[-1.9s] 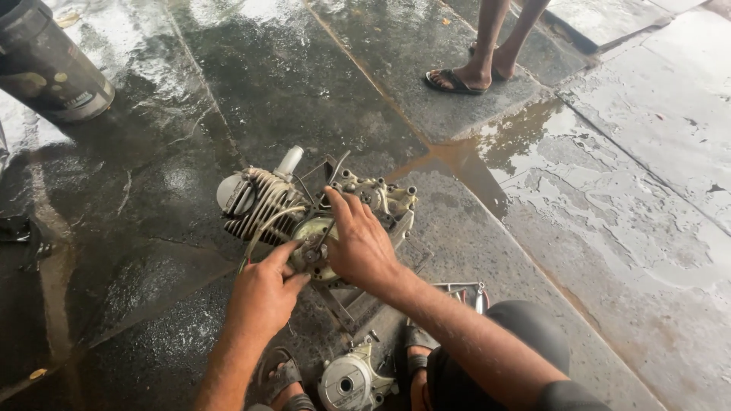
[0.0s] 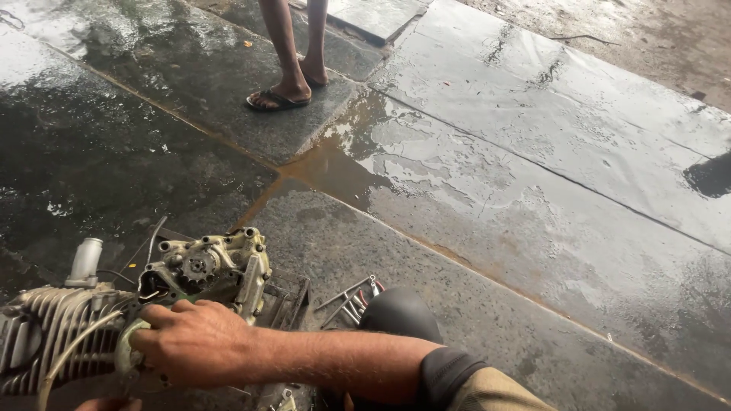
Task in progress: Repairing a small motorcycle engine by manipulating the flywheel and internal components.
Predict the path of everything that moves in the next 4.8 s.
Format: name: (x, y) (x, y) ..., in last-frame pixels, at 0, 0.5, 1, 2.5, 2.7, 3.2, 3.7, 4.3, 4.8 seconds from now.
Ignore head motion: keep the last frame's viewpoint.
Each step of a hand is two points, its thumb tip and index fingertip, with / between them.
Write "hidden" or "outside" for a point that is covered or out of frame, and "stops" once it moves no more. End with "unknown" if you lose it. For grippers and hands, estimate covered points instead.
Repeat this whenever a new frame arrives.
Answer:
metal T-handle flywheel puller: hidden hidden (131, 356) (146, 340) (147, 336) (143, 341) (140, 341) (139, 338) (134, 343)
right hand: (156, 372)/(140, 344) (137, 388)/(122, 337) (145, 393)/(133, 342) (168, 322)/(158, 275) (167, 321)/(158, 275) (174, 321)/(161, 285) (161, 322)/(159, 295) (150, 293)/(146, 290) (148, 264)/(154, 268)

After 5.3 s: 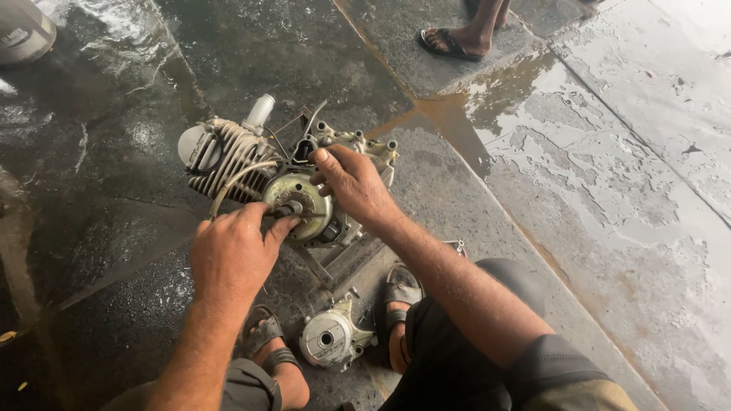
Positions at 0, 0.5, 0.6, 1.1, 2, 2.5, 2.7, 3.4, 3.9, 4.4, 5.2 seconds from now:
left hand: (296, 223)/(265, 212) (291, 242)/(284, 236) (290, 244)/(287, 231) (302, 240)/(301, 209) (280, 226)/(290, 208) (284, 230)/(289, 202) (293, 235)/(286, 199) (301, 240)/(262, 179) (303, 241)/(263, 214) (305, 257)/(276, 235) (308, 264)/(282, 233)
right hand: (320, 152)/(315, 162) (312, 166)/(308, 170) (310, 168)/(307, 172) (313, 163)/(313, 173) (317, 178)/(305, 169) (317, 173)/(314, 146) (314, 171)/(316, 147) (308, 179)/(311, 154) (308, 178)/(309, 155) (311, 167)/(314, 152) (302, 249)/(309, 252)

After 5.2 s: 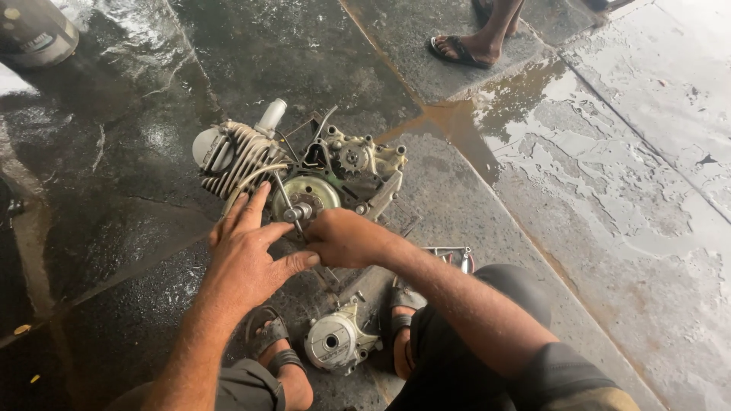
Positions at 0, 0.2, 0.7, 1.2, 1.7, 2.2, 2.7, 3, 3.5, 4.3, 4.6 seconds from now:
left hand: (315, 264)/(290, 233) (303, 261)/(285, 234) (288, 248)/(289, 194) (291, 239)/(278, 204) (295, 238)/(280, 189) (293, 233)/(277, 187) (291, 234)/(269, 205) (293, 226)/(289, 202) (292, 234)/(294, 200) (300, 227)/(292, 185) (300, 224)/(276, 192)
right hand: (309, 250)/(316, 252) (308, 250)/(316, 255) (301, 253)/(301, 251) (306, 205)/(327, 220) (312, 195)/(317, 185) (310, 243)/(317, 239) (314, 208)/(314, 194) (311, 203)/(305, 171) (309, 207)/(301, 154) (314, 209)/(303, 152) (315, 211)/(305, 168)

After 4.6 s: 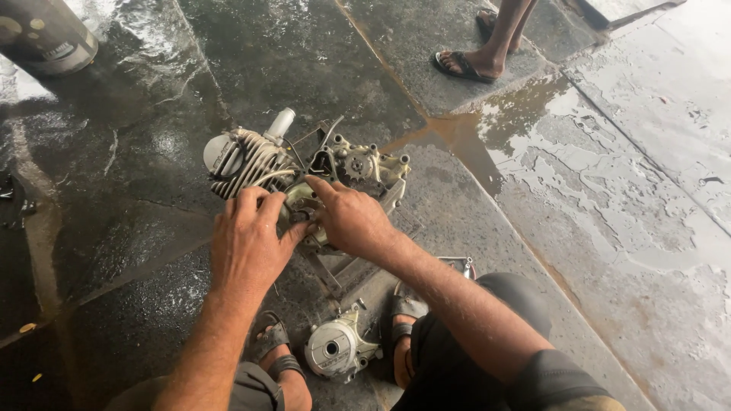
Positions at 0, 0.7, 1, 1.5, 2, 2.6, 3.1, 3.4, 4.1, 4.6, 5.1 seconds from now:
metal T-handle flywheel puller: (299, 217) (298, 217) (296, 219) (297, 222) (293, 221) (304, 229) (293, 234) (285, 225) (278, 237) (290, 232) (293, 219)
left hand: (304, 229)/(282, 198) (306, 218)/(283, 210) (302, 216)/(296, 209) (295, 226)/(309, 211) (297, 224)/(308, 217) (305, 238)/(290, 216) (289, 243)/(284, 224) (288, 242)/(286, 234) (283, 241)/(274, 227) (306, 238)/(287, 224) (296, 229)/(281, 211)
right hand: (319, 217)/(310, 175) (313, 209)/(313, 192) (313, 214)/(308, 190) (309, 227)/(305, 215) (312, 241)/(297, 208) (320, 242)/(310, 218) (305, 250)/(295, 213) (310, 242)/(302, 229) (307, 259)/(292, 232) (311, 251)/(292, 226) (301, 260)/(290, 219)

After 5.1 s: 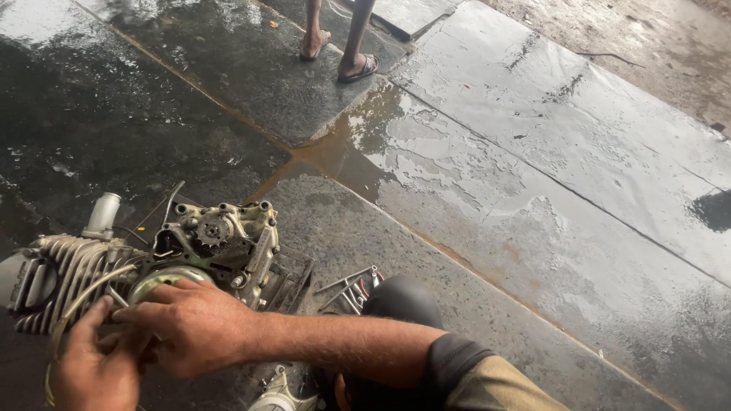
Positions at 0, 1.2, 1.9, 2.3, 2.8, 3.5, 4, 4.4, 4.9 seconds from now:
metal T-handle flywheel puller: (128, 313) (131, 328) (125, 321) (129, 327) (135, 333) (134, 333) (143, 340) (150, 339) (152, 336)
left hand: (139, 322)/(112, 308) (140, 330)/(114, 323) (127, 337)/(93, 308) (133, 336)/(127, 353) (148, 350)/(141, 353) (151, 333)/(128, 314) (151, 322)/(131, 315) (157, 335)/(143, 322) (152, 346)/(134, 323)
right hand: (149, 359)/(118, 317) (159, 318)/(144, 286) (157, 348)/(125, 319) (156, 351)/(139, 324) (161, 343)/(146, 325) (154, 344)/(118, 308) (149, 344)/(99, 295) (150, 349)/(104, 284) (147, 342)/(97, 284)

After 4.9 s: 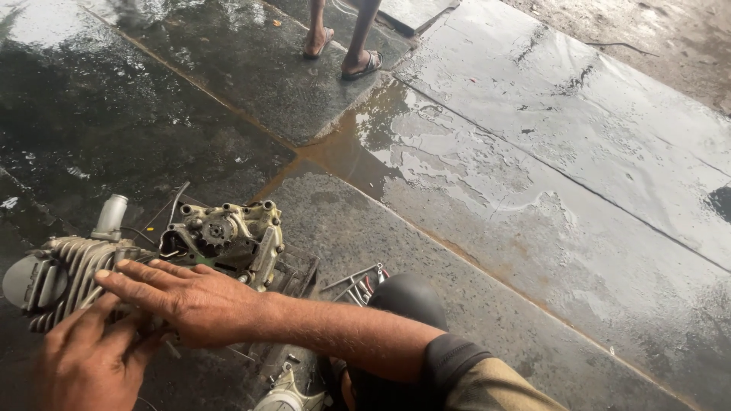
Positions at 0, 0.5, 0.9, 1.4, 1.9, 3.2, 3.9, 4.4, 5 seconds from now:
metal T-handle flywheel puller: (158, 331) (154, 323) (149, 327) (138, 320) (141, 324) (152, 318) (148, 314) (141, 313) (123, 336)
left hand: (157, 342)/(140, 319) (164, 336)/(139, 325) (156, 325)/(147, 324) (141, 320)/(152, 318) (143, 320)/(152, 320) (159, 326)/(145, 315) (156, 328)/(148, 300) (162, 335)/(153, 307) (63, 333)/(103, 313)
right hand: (153, 337)/(103, 280) (165, 331)/(120, 277) (160, 329)/(127, 289) (151, 336)/(145, 302) (176, 335)/(188, 324) (173, 331)/(162, 308) (163, 341)/(146, 305) (152, 341)/(137, 308) (151, 357)/(130, 332)

